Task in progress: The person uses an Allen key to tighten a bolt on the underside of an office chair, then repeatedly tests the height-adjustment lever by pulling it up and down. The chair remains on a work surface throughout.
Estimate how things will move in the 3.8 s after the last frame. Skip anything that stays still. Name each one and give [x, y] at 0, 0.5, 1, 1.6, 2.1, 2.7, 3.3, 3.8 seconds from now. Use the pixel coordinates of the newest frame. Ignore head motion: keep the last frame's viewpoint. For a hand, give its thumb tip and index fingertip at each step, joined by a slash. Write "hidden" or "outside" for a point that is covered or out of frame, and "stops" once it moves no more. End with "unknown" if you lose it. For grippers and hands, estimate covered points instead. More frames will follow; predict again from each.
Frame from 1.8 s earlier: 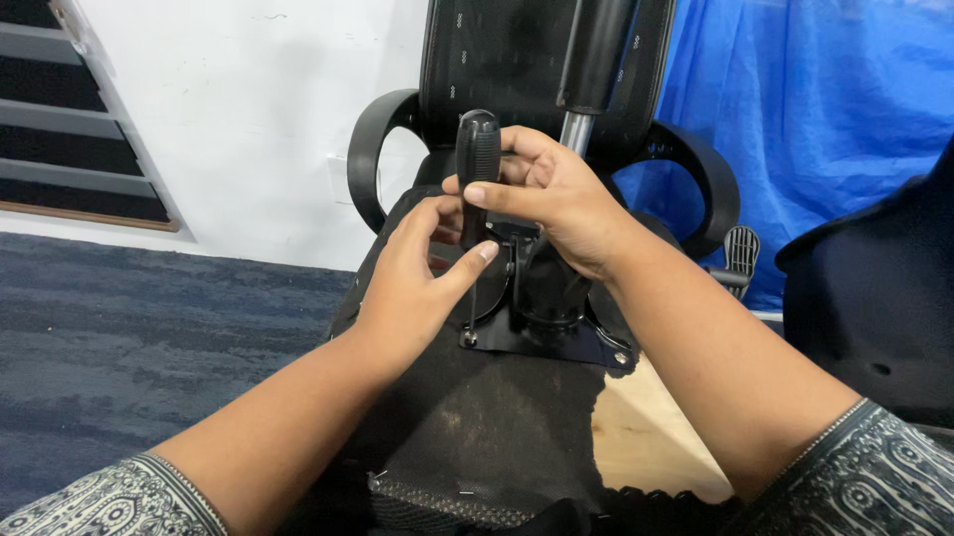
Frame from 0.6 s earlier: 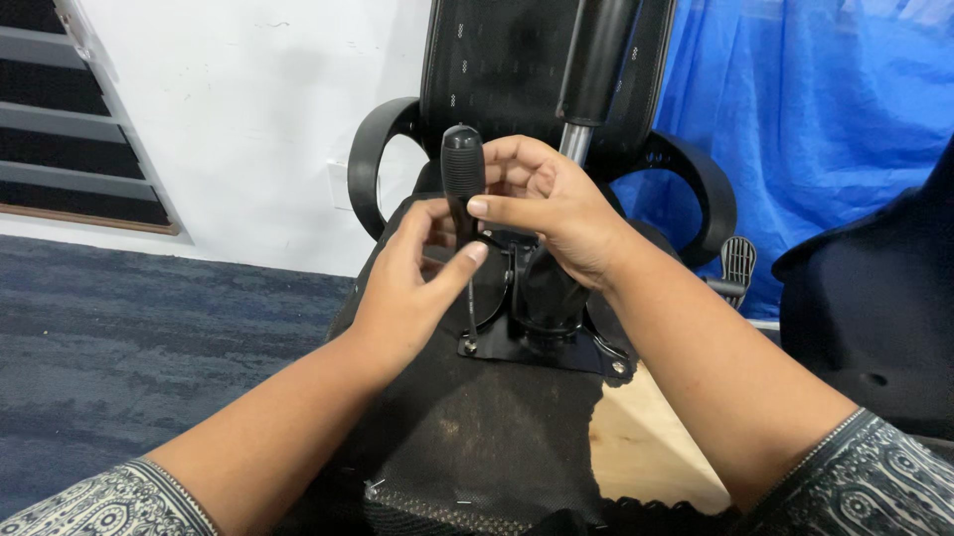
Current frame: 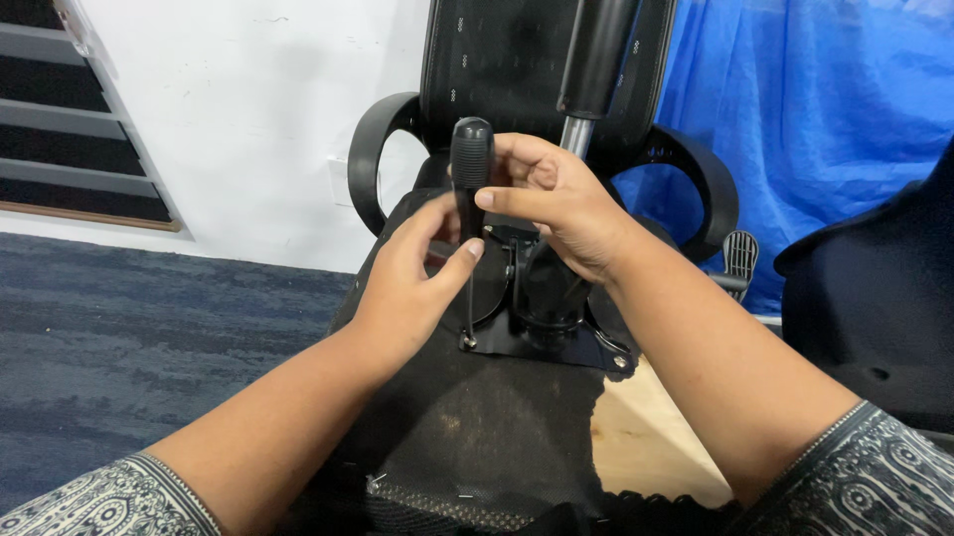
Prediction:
left hand: [478, 246]/[475, 200] [472, 246]/[466, 202] [474, 245]/[466, 204] [483, 253]/[469, 210] [487, 253]/[468, 214] [479, 253]/[464, 201] [465, 242]/[461, 198] [473, 251]/[468, 227]
right hand: [478, 199]/[462, 153] [485, 194]/[475, 145] [486, 195]/[484, 153] [481, 201]/[480, 153] [483, 194]/[485, 148] [482, 196]/[478, 150] [482, 201]/[465, 161] [471, 205]/[459, 160]

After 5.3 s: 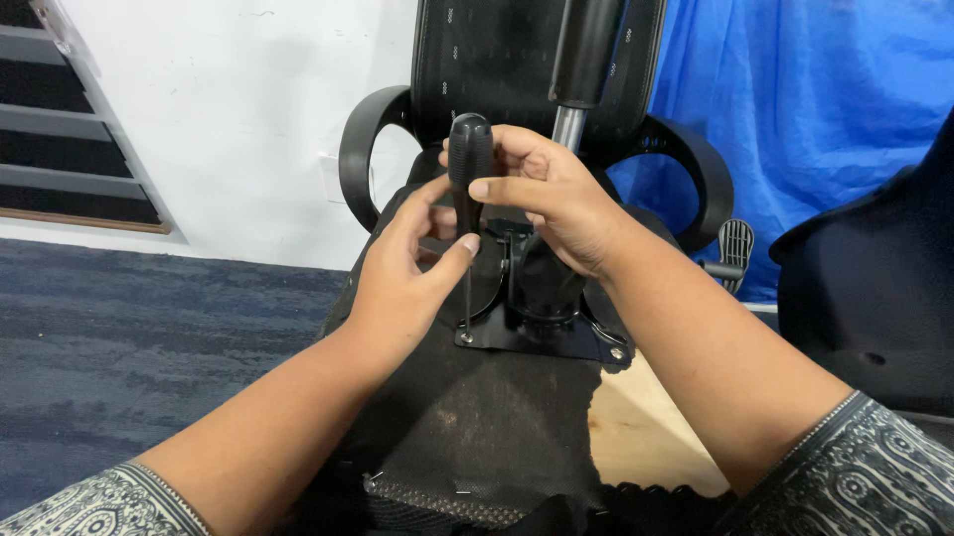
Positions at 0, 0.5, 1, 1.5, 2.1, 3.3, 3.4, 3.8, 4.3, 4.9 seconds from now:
left hand: [477, 243]/[461, 177] [469, 237]/[461, 195] [468, 240]/[465, 201] [473, 243]/[460, 203] [479, 246]/[464, 216] [484, 247]/[472, 227] [491, 254]/[471, 231] [488, 251]/[474, 241] [490, 256]/[456, 240] [484, 256]/[464, 241]
right hand: [474, 190]/[451, 143] [478, 188]/[465, 145] [468, 195]/[456, 158] [468, 193]/[450, 157] [465, 192]/[469, 162] [465, 190]/[435, 158] [466, 192]/[440, 158] [460, 205]/[467, 162] [467, 191]/[444, 166] [459, 209]/[451, 184]

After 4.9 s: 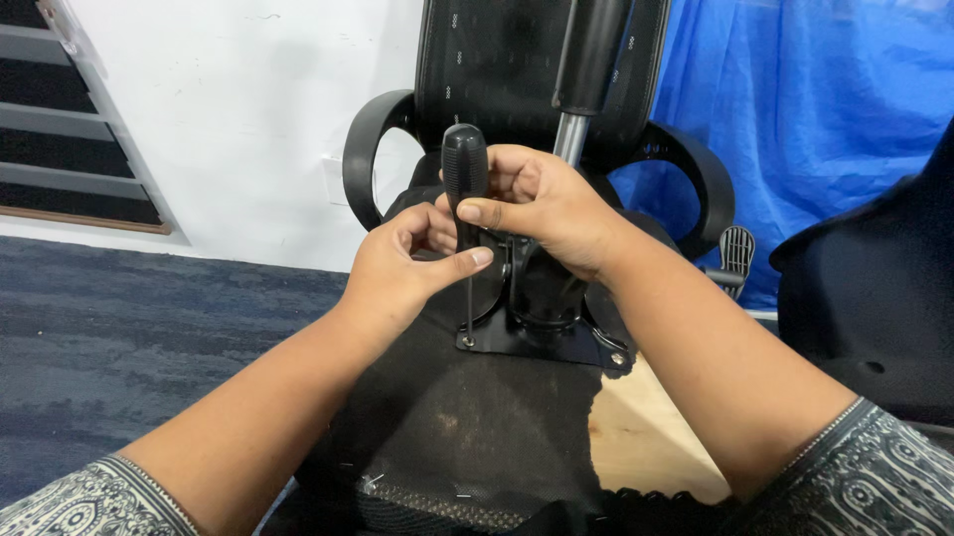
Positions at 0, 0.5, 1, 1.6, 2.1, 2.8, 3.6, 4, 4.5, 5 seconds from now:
black-handled screwdriver: [467, 208] [472, 213] [482, 211] [472, 210] [481, 206] [494, 213] [454, 209] [406, 203] [433, 207] [437, 205]
height-adjustment lever with ribbed paddle: [721, 278] [721, 278] [721, 278] [721, 278] [721, 278] [721, 278] [721, 278] [705, 279] [697, 275] [698, 269]
left hand: [484, 259]/[465, 243] [471, 254]/[476, 246] [477, 247]/[491, 236] [472, 239]/[491, 226] [463, 231]/[502, 231] [469, 234]/[513, 238] [437, 217]/[474, 245] [398, 209]/[430, 232] [423, 211]/[458, 245] [425, 212]/[461, 245]
right hand: [460, 211]/[452, 187] [451, 217]/[477, 187] [472, 178]/[444, 160] [448, 180]/[456, 188] [450, 187]/[469, 206] [493, 164]/[469, 146] [622, 159]/[635, 140] [688, 266]/[661, 280] [671, 260]/[656, 263] [667, 253]/[651, 261]

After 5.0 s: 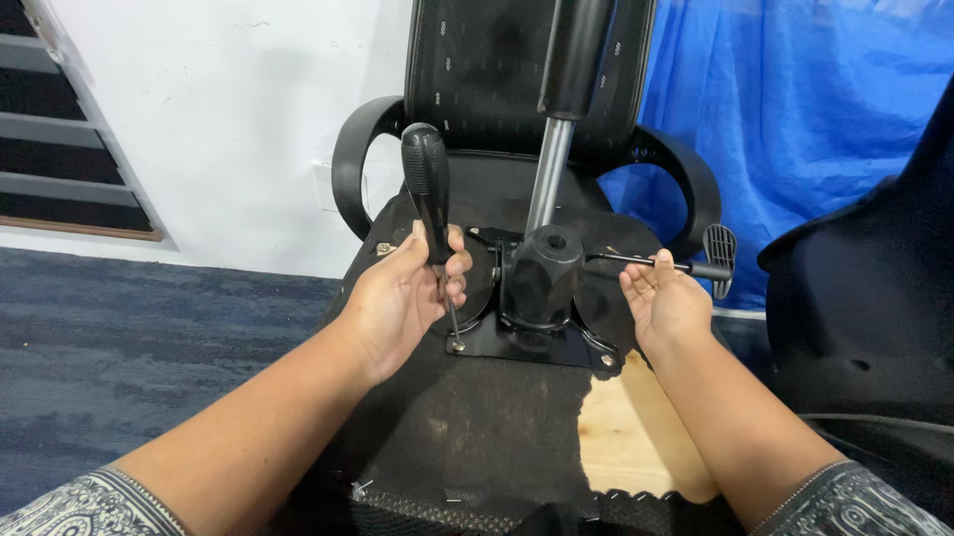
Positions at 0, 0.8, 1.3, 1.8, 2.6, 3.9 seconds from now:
right hand: [665, 254]/[649, 262] [743, 270]/[677, 273] [733, 275]/[713, 271] [691, 247]/[689, 265] [749, 277]/[703, 276] [736, 261]/[753, 252]

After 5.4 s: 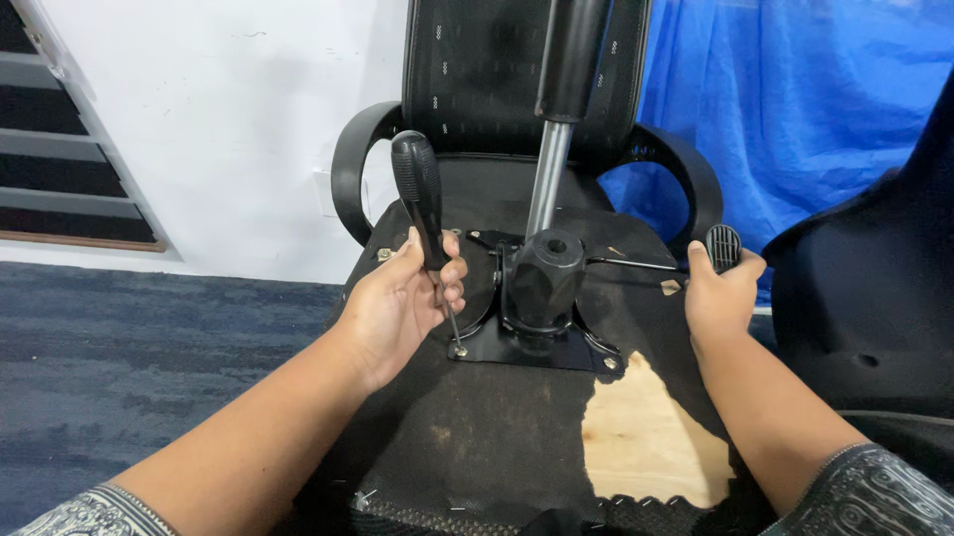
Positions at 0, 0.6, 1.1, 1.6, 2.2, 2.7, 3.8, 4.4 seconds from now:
black-handled screwdriver: [425, 217] [425, 216] [422, 217] [422, 217] [417, 217] [423, 217] [486, 153] [460, 198]
height-adjustment lever with ribbed paddle: [690, 270] [694, 275] [692, 276] [692, 275] [694, 269] [692, 273] [733, 282] [733, 282]
left hand: [416, 222]/[449, 254] [415, 222]/[450, 256] [412, 222]/[447, 253] [412, 222]/[447, 255] [410, 224]/[442, 254] [411, 223]/[449, 256] [443, 198]/[451, 173] [464, 224]/[464, 198]
right hand: [697, 253]/[732, 259] [743, 256]/[733, 240] [723, 262]/[729, 236] [718, 255]/[738, 220] [717, 237]/[715, 228] [715, 247]/[720, 229] [494, 125]/[491, 75] [448, 171]/[433, 129]

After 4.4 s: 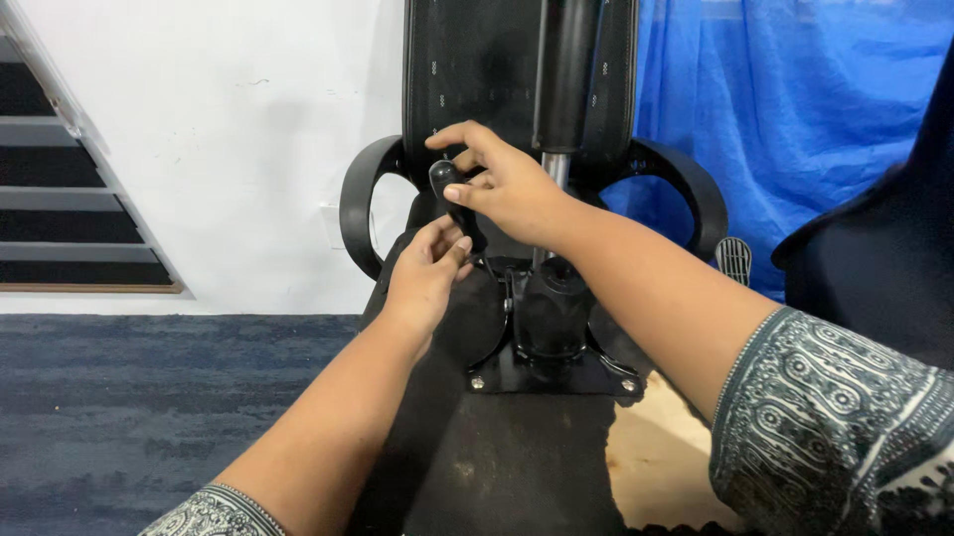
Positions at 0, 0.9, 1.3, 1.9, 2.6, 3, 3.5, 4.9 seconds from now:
black-handled screwdriver: [462, 216] [480, 216] [453, 186] [481, 186] [483, 185] [483, 183] [492, 210] [487, 216]
left hand: [467, 240]/[465, 216] [498, 225]/[489, 210] [462, 190]/[454, 178] [495, 197]/[483, 178] [496, 196]/[485, 180] [493, 199]/[486, 180] [495, 219]/[495, 207] [486, 210]/[492, 214]
right hand: [451, 191]/[434, 153] [474, 178]/[466, 147] [590, 85]/[538, 124] [506, 130]/[500, 131] [466, 169]/[480, 132] [464, 176]/[483, 139] [472, 167]/[487, 145] [478, 184]/[467, 149]

